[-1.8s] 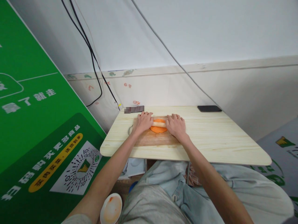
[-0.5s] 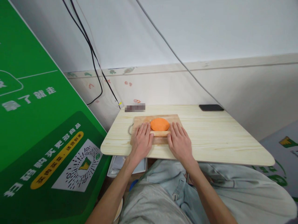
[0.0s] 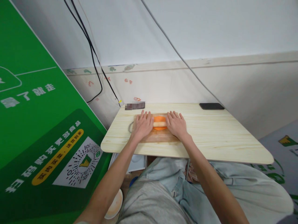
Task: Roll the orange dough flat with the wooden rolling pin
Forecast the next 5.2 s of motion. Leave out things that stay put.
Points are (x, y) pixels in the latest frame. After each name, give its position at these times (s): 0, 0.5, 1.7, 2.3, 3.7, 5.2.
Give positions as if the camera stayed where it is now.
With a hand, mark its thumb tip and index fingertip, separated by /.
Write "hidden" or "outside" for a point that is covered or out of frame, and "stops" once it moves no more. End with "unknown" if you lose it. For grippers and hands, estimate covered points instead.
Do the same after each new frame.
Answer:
wooden rolling pin: (159, 124) (160, 121) (159, 121) (158, 121) (156, 126) (161, 116)
left hand: (152, 118)/(150, 112) (152, 114)/(151, 110) (155, 111)/(148, 106) (153, 110)/(145, 103) (148, 120)/(148, 116) (158, 127)/(160, 122)
right hand: (168, 117)/(167, 112) (167, 114)/(167, 113) (167, 116)/(167, 114) (166, 117)/(166, 116) (163, 123)/(165, 117) (167, 119)/(169, 116)

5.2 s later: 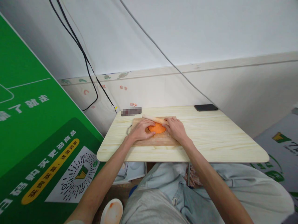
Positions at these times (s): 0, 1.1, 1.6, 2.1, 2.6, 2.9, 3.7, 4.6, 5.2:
left hand: (154, 132)/(156, 127) (156, 133)/(156, 127) (158, 135)/(158, 122) (158, 136)/(158, 121) (159, 136)/(157, 119) (157, 136)/(158, 120) (158, 135)/(160, 122) (157, 137)/(159, 121) (157, 134)/(158, 122)

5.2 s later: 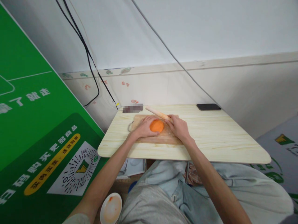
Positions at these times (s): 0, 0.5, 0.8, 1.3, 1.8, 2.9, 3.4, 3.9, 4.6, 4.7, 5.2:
left hand: (158, 132)/(160, 120) (161, 135)/(163, 120) (161, 135)/(162, 121) (160, 130)/(161, 124) (159, 129)/(161, 127) (159, 128)/(160, 129) (159, 128)/(161, 128) (158, 130)/(160, 128) (160, 128)/(161, 128) (161, 127)/(160, 128) (158, 127)/(162, 124)

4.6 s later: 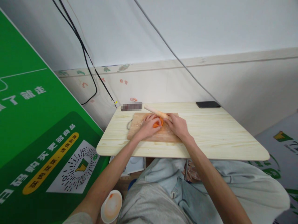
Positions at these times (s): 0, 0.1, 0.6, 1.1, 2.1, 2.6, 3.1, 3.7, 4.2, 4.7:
left hand: (159, 126)/(160, 126) (160, 125)/(160, 126) (157, 125)/(161, 122) (160, 125)/(159, 120) (159, 125)/(158, 120) (160, 126)/(159, 121) (160, 123)/(161, 120) stops

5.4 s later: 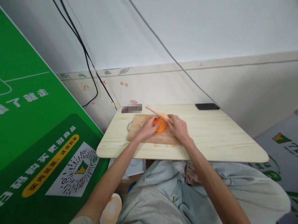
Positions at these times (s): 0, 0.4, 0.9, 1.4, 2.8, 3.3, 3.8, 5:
left hand: (157, 124)/(160, 118) (158, 128)/(160, 118) (159, 130)/(162, 129) (159, 130)/(162, 130) (153, 130)/(161, 131) (151, 132)/(162, 131) (155, 132)/(162, 130) (155, 132)/(161, 132)
right hand: (166, 119)/(167, 116) (166, 119)/(167, 116) (166, 119)/(167, 116) (166, 120)/(167, 117) (165, 120)/(166, 116) (165, 120)/(166, 117) (164, 121)/(165, 117) (163, 127)/(161, 115)

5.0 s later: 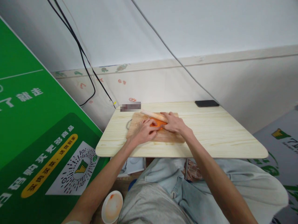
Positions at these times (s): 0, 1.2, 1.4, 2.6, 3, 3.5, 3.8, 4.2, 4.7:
wooden rolling pin: (156, 116) (158, 110) (163, 106) (161, 107) stops
left hand: (155, 130)/(161, 130) (159, 130)/(158, 121) (159, 128)/(156, 118) (160, 131)/(161, 116) (160, 130)/(161, 117) stops
right hand: (162, 124)/(161, 113) (166, 118)/(165, 112) stops

